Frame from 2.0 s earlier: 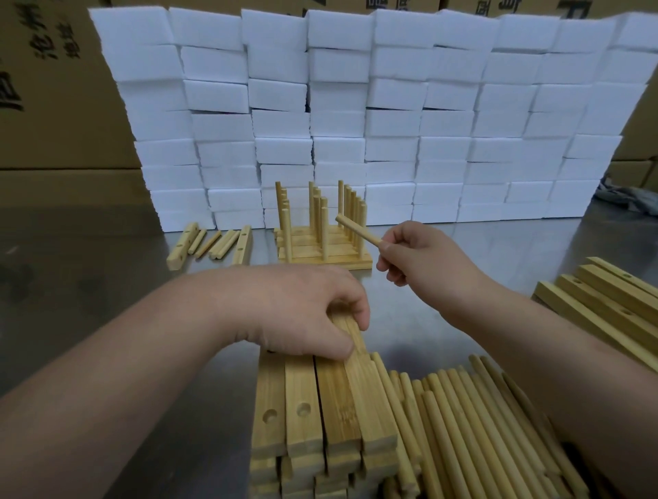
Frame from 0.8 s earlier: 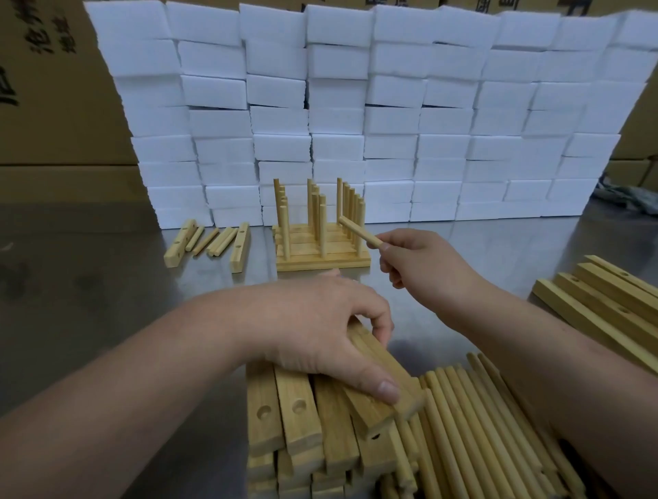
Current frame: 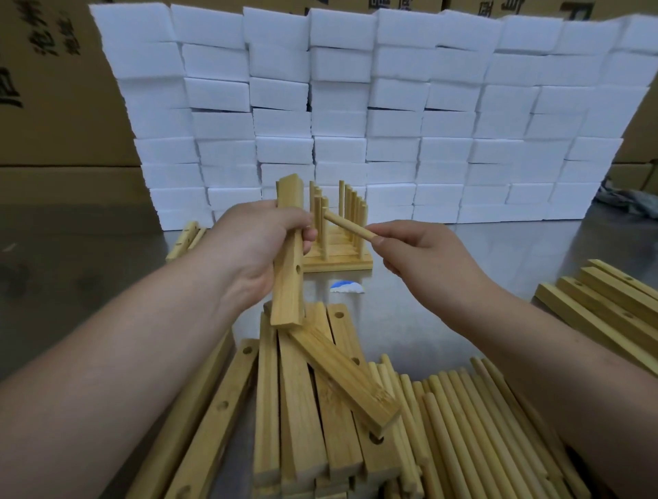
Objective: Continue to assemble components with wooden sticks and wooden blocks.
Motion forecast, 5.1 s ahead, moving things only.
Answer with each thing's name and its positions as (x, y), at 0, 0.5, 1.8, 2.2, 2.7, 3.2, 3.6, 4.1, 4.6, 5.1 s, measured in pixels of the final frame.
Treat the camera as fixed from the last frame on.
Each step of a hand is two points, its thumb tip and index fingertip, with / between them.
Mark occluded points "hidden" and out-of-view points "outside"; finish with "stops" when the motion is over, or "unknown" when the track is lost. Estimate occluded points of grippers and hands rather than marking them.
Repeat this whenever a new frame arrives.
wooden block with holes: (289, 252) (297, 257) (302, 267) (301, 258) (301, 244) (311, 252) (309, 253) (323, 242) (330, 219) (296, 205)
round wooden stick: (355, 228) (358, 228) (366, 221) (381, 201) (402, 214) (376, 221) (374, 215) (378, 217) (399, 195) (366, 192)
left hand: (308, 217)/(313, 217) (312, 201)/(335, 217) (334, 217)/(359, 197) (327, 215)/(339, 211) (325, 197)/(336, 200) (343, 213)/(353, 195) (341, 214)/(357, 199) (348, 224)/(376, 189) (345, 219)/(356, 227) (298, 200)/(309, 214)
right hand: (370, 231)/(357, 238) (377, 230)/(375, 235) (379, 211)/(383, 238) (388, 201)/(387, 198) (399, 175)/(392, 191) (368, 227)/(365, 217) (379, 215)/(367, 216) (383, 212)/(372, 221) (403, 190)/(394, 192) (403, 271)/(405, 294)

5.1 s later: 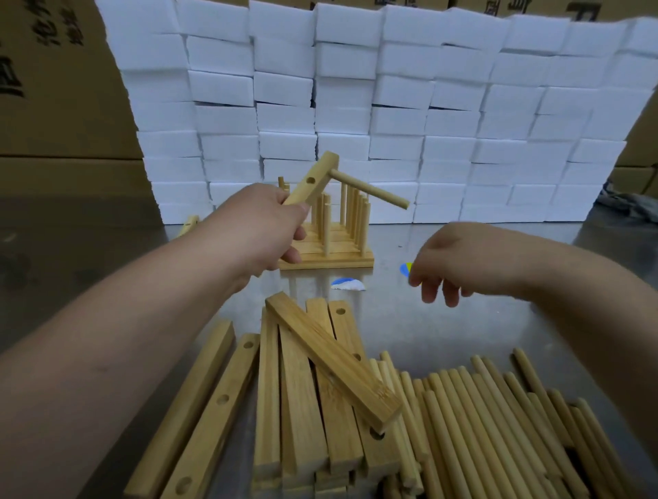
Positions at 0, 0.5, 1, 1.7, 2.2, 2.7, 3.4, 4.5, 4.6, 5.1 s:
wooden block with holes: (300, 201) (309, 207) (306, 226) (313, 226) (318, 224) (325, 217) (327, 207) (318, 199) stops
round wooden stick: (370, 189) (376, 199) (371, 190) (383, 191) (382, 193) (393, 195) (395, 185) (381, 174) stops
round wooden stick: hidden (419, 401) (360, 226) (359, 223) (363, 222) (369, 228) (367, 220) (375, 204) stops
left hand: (302, 196)/(313, 210) (309, 207)/(319, 218) (309, 221)/(323, 230) (315, 218)/(336, 216) (318, 217)/(342, 212) (321, 217)/(350, 213) (326, 205)/(353, 197) (310, 191)/(325, 228) stops
right hand: (406, 269)/(406, 292) (373, 340)/(376, 354) (395, 193)/(411, 209) (383, 213)/(370, 220) (377, 222)/(369, 223) (377, 229)/(364, 223) (378, 217)/(374, 236) (360, 363)/(378, 367) (360, 367)/(378, 366) (373, 377)/(383, 369)

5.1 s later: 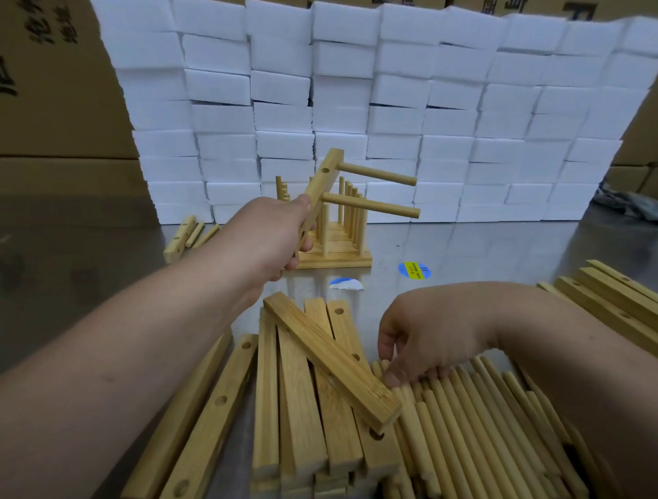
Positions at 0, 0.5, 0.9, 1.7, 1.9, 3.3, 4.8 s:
wooden block with holes: (316, 200) (312, 202) (310, 203) (303, 202) (303, 201) (325, 185) (308, 176)
round wooden stick: (377, 174) (374, 174) (371, 172) (352, 157) (354, 157) (392, 154) (372, 139)
round wooden stick: (371, 205) (367, 203) (366, 201) (353, 181) (356, 181) (389, 194) (364, 163)
round wooden stick: (415, 424) (414, 419) (408, 376) (346, 219) (348, 223) (349, 238) (342, 206)
left hand: (307, 191)/(321, 227) (303, 196)/(320, 228) (300, 196)/(317, 228) (292, 196)/(309, 216) (296, 195)/(314, 218) (316, 188)/(332, 215) (305, 190)/(316, 209)
right hand: (371, 377)/(381, 369) (376, 365)/(386, 368) (380, 316)/(375, 319) (386, 202)/(378, 210) (383, 208)/(364, 221) (352, 244)/(344, 244) (374, 182)/(354, 222)

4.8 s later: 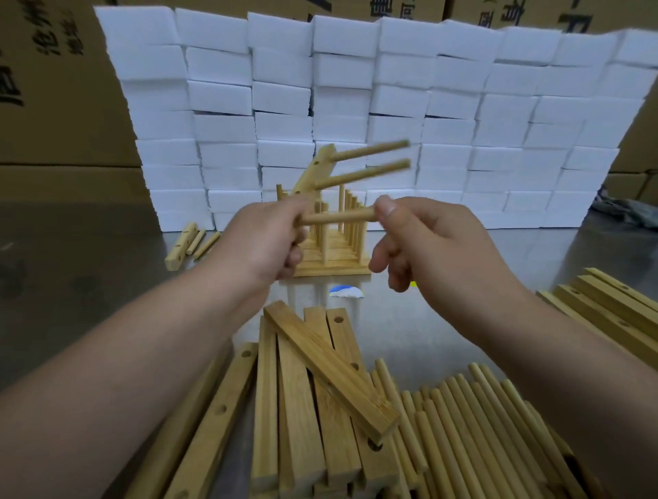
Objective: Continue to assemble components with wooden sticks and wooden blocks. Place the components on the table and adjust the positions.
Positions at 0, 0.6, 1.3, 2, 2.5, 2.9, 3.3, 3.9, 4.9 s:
wooden block with holes: (307, 187) (340, 226) (347, 240) (325, 286) (327, 283) (327, 275) (325, 272) (331, 270) (331, 270)
darker wooden block with holes: (332, 369) (332, 369) (332, 369) (332, 369) (332, 369) (332, 369) (332, 369) (332, 369) (354, 305)
round wooden stick: (370, 150) (426, 170) (405, 195) (366, 249) (369, 250) (365, 242) stops
round wooden stick: (363, 174) (357, 160) (350, 187) (326, 251) (327, 250) (326, 242) (324, 239) (324, 232) (324, 232)
round wooden stick: (341, 216) (272, 156) (291, 186) (279, 251) (281, 248) (283, 241) (283, 238) (283, 229) (283, 229)
left hand: (305, 200)/(315, 219) (304, 208)/(338, 256) (296, 227)/(295, 220) (283, 281)/(277, 273) (285, 276)/(280, 274) (285, 267)/(280, 270) (284, 262)/(276, 272) (274, 249)/(264, 264) (354, 314)/(366, 306)
right hand: (372, 194)/(353, 233) (374, 222)/(378, 204) (385, 239)/(383, 236) (361, 290)/(359, 294) (358, 298)/(354, 289) (359, 299)/(350, 292) (358, 301)/(350, 292) (357, 300)/(350, 290) (360, 359)/(366, 359)

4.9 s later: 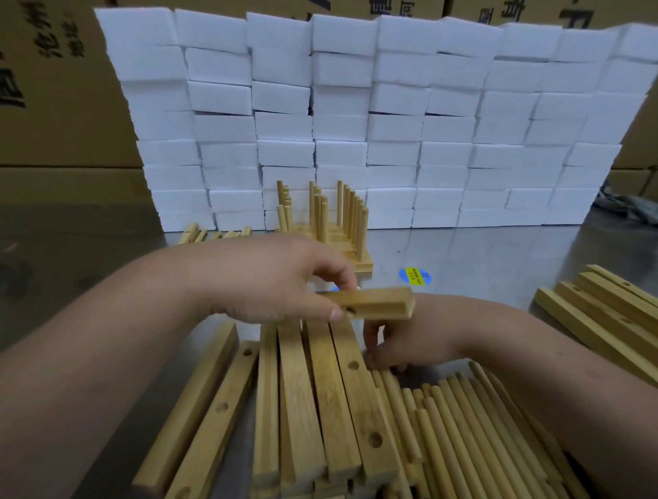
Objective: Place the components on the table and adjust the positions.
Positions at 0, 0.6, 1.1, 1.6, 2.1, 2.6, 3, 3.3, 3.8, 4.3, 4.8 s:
darker wooden block with holes: (355, 303) (298, 240) (299, 244) (294, 239) (296, 244) (302, 248) (305, 248) (305, 248) (304, 252) (315, 244) (322, 235)
round wooden stick: (389, 412) (384, 215) (377, 191) (373, 205) (372, 207) (376, 213) (385, 215) stops
left hand: (355, 312)/(366, 304) (312, 205)/(333, 219) (320, 207)/(340, 187) (314, 203)/(329, 181) (317, 209)/(331, 183) (326, 212)/(344, 186) (332, 212)/(351, 199) (329, 211)/(348, 199) (329, 215)/(354, 192) (347, 218)/(373, 205) (350, 222)/(376, 201)
right hand: (362, 357)/(367, 357) (416, 181)/(410, 199) (414, 194)/(415, 202) (406, 201)/(386, 200) (404, 201)/(394, 220) (393, 215)/(370, 212) (384, 214)/(374, 215) (384, 212)/(373, 209) (391, 216)/(384, 227) (389, 217)/(394, 234) (390, 213)/(382, 233)

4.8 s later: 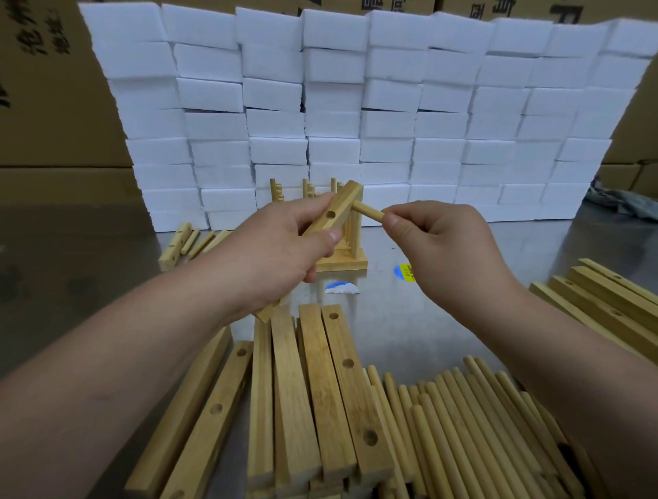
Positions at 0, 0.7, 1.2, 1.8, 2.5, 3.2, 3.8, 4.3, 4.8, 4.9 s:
darker wooden block with holes: (316, 233) (282, 235) (295, 244) (292, 250) (289, 233) (291, 229) (288, 227) (305, 218) (311, 221) (314, 224)
round wooden stick: (375, 214) (356, 199) (367, 222) (365, 215) (362, 189) (361, 182) (362, 181) (387, 169) (389, 177) (388, 185)
round wooden stick: hidden hidden (393, 428) (393, 419) (387, 215) (348, 205) (346, 216) (364, 216) (353, 220) (351, 224)
left hand: (343, 219)/(368, 197) (305, 215)/(318, 218) (318, 225)/(330, 213) (310, 226)/(321, 225) (293, 217)/(316, 217) (294, 209)/(322, 216) (293, 208)/(317, 214) (310, 195)/(340, 177) (316, 190)/(348, 175) (317, 197)/(337, 169)
right hand: (383, 209)/(375, 229) (371, 321)/(371, 337) (359, 360)/(367, 365) (353, 356)/(363, 354) (408, 157)/(409, 184) (384, 185)/(381, 198) (391, 202)/(373, 215) (361, 217)/(345, 209) (361, 221)/(356, 229) (359, 225)/(359, 238)

